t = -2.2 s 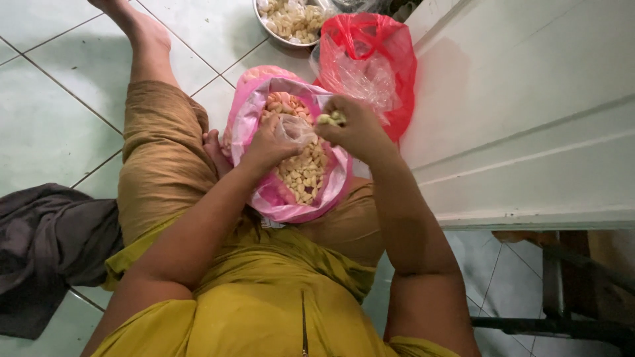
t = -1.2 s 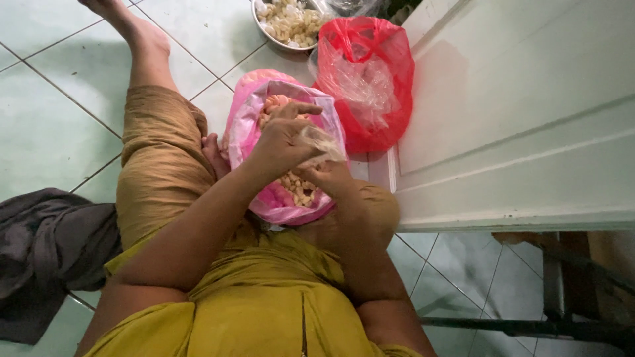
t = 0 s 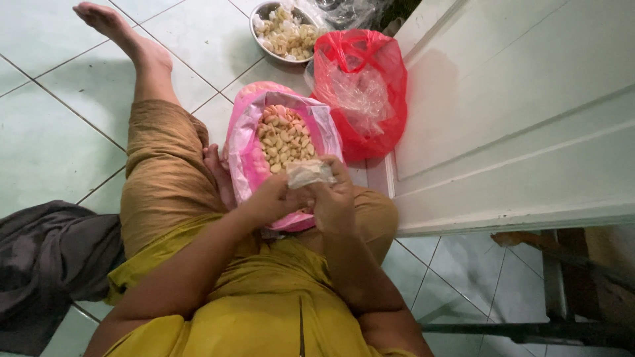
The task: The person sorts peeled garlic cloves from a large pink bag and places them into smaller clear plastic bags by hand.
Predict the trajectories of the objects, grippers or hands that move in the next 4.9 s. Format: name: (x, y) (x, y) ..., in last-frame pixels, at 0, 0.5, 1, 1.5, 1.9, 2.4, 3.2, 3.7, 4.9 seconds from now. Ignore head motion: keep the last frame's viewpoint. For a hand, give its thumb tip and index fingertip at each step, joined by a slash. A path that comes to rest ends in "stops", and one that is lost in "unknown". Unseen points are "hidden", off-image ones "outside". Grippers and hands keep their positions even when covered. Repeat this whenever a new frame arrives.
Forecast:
small clear plastic bag: (310, 176) (306, 178) (329, 229) (305, 222) (265, 180) (273, 227) (294, 196) (277, 215) hidden
left hand: (308, 207)/(311, 190) (300, 210)/(297, 224) (306, 264)/(311, 261) (290, 225)/(289, 228) (251, 178)/(252, 173) (277, 221)/(275, 215) (286, 198)/(282, 196) (270, 200)/(278, 206) (199, 194)/(230, 193)
right hand: (307, 177)/(318, 163) (359, 219)/(353, 203) (357, 194)/(340, 212) (305, 222)/(319, 211) (264, 237)/(256, 239) (284, 221)/(286, 222) (293, 198)/(300, 190) (282, 211)/(276, 207) (383, 127)/(383, 117)

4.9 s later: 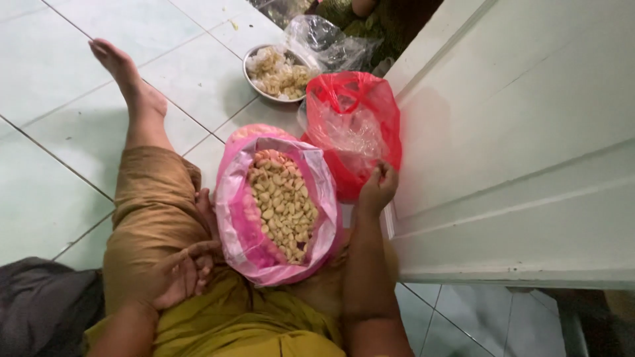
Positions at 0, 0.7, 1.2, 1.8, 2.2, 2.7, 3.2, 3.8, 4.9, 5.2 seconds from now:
small clear plastic bag: (363, 144) (372, 123) (278, 176) (297, 186) (299, 194) (287, 202) (264, 163) (269, 173) (280, 191) (265, 200)
left hand: (186, 252)/(220, 246) (213, 259)/(227, 261) (281, 251)/(269, 215) (274, 248)/(271, 241) (244, 192)/(241, 178) (268, 241)/(256, 203) (280, 190)/(262, 168) (281, 226)/(275, 196) (261, 224)/(262, 216) (275, 231)/(276, 244)
right hand: (378, 171)/(378, 161) (364, 152)/(368, 155) (266, 224)/(282, 226) (314, 193)/(315, 192) (288, 201)/(311, 181) (305, 193)/(293, 192) (295, 215)/(315, 176) (293, 213)/(301, 211) (282, 229)/(286, 217) (291, 221)/(282, 221)

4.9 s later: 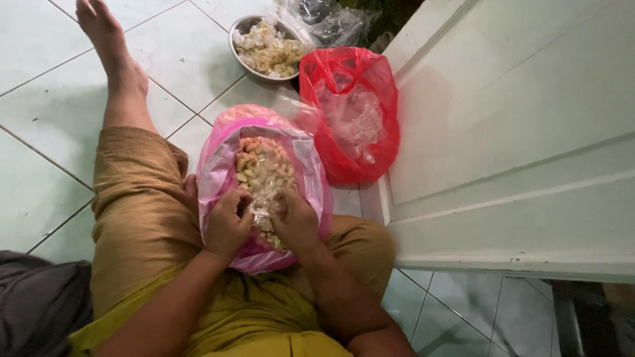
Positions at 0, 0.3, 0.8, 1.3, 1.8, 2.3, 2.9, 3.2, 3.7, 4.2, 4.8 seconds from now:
large pink sack of garlic: (264, 186) (264, 186) (264, 186) (267, 190) (277, 187) (267, 188) (267, 188) (267, 188) (267, 188) (276, 189) (268, 197)
small clear plastic bag: (270, 174) (253, 183) (269, 250) (370, 220) (370, 216) (354, 186) (286, 204) (276, 185) (269, 194) (294, 192) (278, 201)
left hand: (250, 208)/(251, 199) (264, 215)/(266, 229) (268, 223)/(267, 233) (258, 260)/(237, 241) (276, 232)/(268, 215) (236, 203)/(199, 171) (281, 192)/(279, 191) (260, 179)/(262, 183) (253, 190)/(256, 193) (237, 217)/(200, 185) (286, 219)/(269, 201)
right hand: (273, 213)/(277, 200) (282, 205)/(273, 205) (285, 266)/(282, 271) (382, 217)/(374, 218) (349, 223)/(349, 235) (367, 183)/(364, 179) (283, 188)/(288, 188) (306, 168)/(304, 160) (291, 201)/(294, 194) (323, 191)/(324, 194) (285, 206)/(298, 210)

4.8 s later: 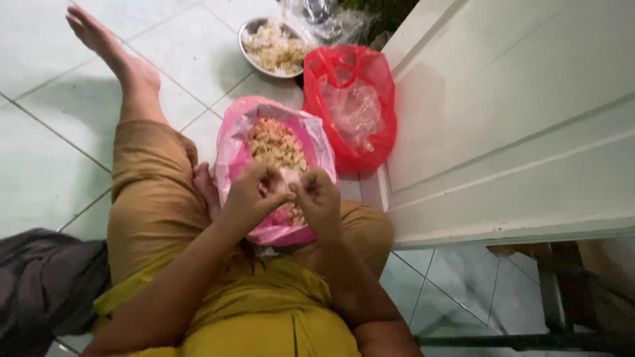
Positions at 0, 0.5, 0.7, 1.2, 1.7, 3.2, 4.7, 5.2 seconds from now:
small clear plastic bag: (285, 178) (285, 176) (285, 168) (284, 190) (268, 165) (291, 169) (280, 159) (289, 162)
left hand: (293, 194)/(277, 179) (274, 191)/(269, 189) (264, 190)/(265, 184) (298, 197)/(283, 157) (294, 178)/(266, 136) (304, 180)/(285, 157) (293, 179)/(275, 150) (310, 180)/(289, 154)
right hand: (291, 183)/(303, 187) (286, 190)/(305, 192) (299, 190)/(307, 185) (299, 188)/(304, 189) (296, 156)/(287, 157) (300, 162)/(288, 145) (315, 177)/(312, 161) (313, 149)/(295, 140)

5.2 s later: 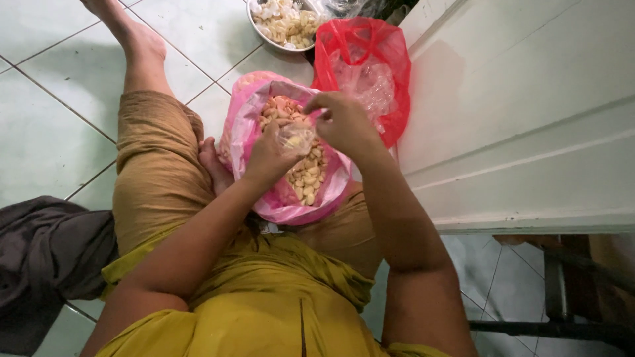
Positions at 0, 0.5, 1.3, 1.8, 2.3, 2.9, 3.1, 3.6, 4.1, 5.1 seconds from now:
small clear plastic bag: (295, 139) (285, 137) (292, 144) (290, 142) (291, 142) (306, 142) (310, 147) (316, 216) (333, 227) (272, 221)
left hand: (315, 159)/(295, 130) (301, 154)/(281, 122) (294, 134)/(288, 125) (284, 125)/(288, 128) (291, 124)/(290, 125) (299, 170)/(311, 112) (305, 179)/(319, 176) (296, 246)/(315, 238) (314, 248)/(320, 245) (294, 208)/(284, 212)
right hand: (320, 126)/(302, 116) (304, 195)/(300, 176) (305, 133)/(305, 116) (294, 127)/(294, 113) (296, 151)/(305, 146) (331, 125)/(331, 132) (350, 107)/(349, 111) (376, 148)/(362, 153) (450, 184)/(419, 202) (293, 204)/(295, 200)

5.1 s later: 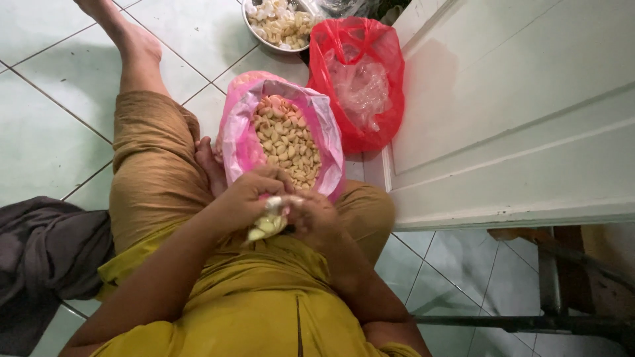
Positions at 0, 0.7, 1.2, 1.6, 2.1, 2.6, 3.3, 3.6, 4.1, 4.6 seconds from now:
small clear plastic bag: (269, 219) (286, 190) (284, 200) (280, 200) (285, 200) (285, 157) (286, 22) hidden hidden hidden
small clear plastic bag: hidden hidden hidden hidden hidden hidden (362, 90) (365, 100) (340, 121) (308, 161)
left hand: (290, 204)/(280, 208) (280, 191)/(281, 190) (279, 186)/(282, 198) (275, 183)/(280, 196) (272, 197)/(275, 190) (195, 179)/(192, 167) (148, 186)/(152, 184) (140, 191)/(143, 189) (198, 178)/(200, 157) (259, 182)/(256, 176)
right hand: (289, 201)/(291, 197) (282, 197)/(292, 202) (284, 204)/(279, 194) (278, 206)/(278, 200) (278, 202)/(282, 186) (281, 143)/(282, 127) (348, 109)/(379, 89) (372, 112)/(373, 108) (342, 158)/(353, 140) (347, 158)/(345, 162)

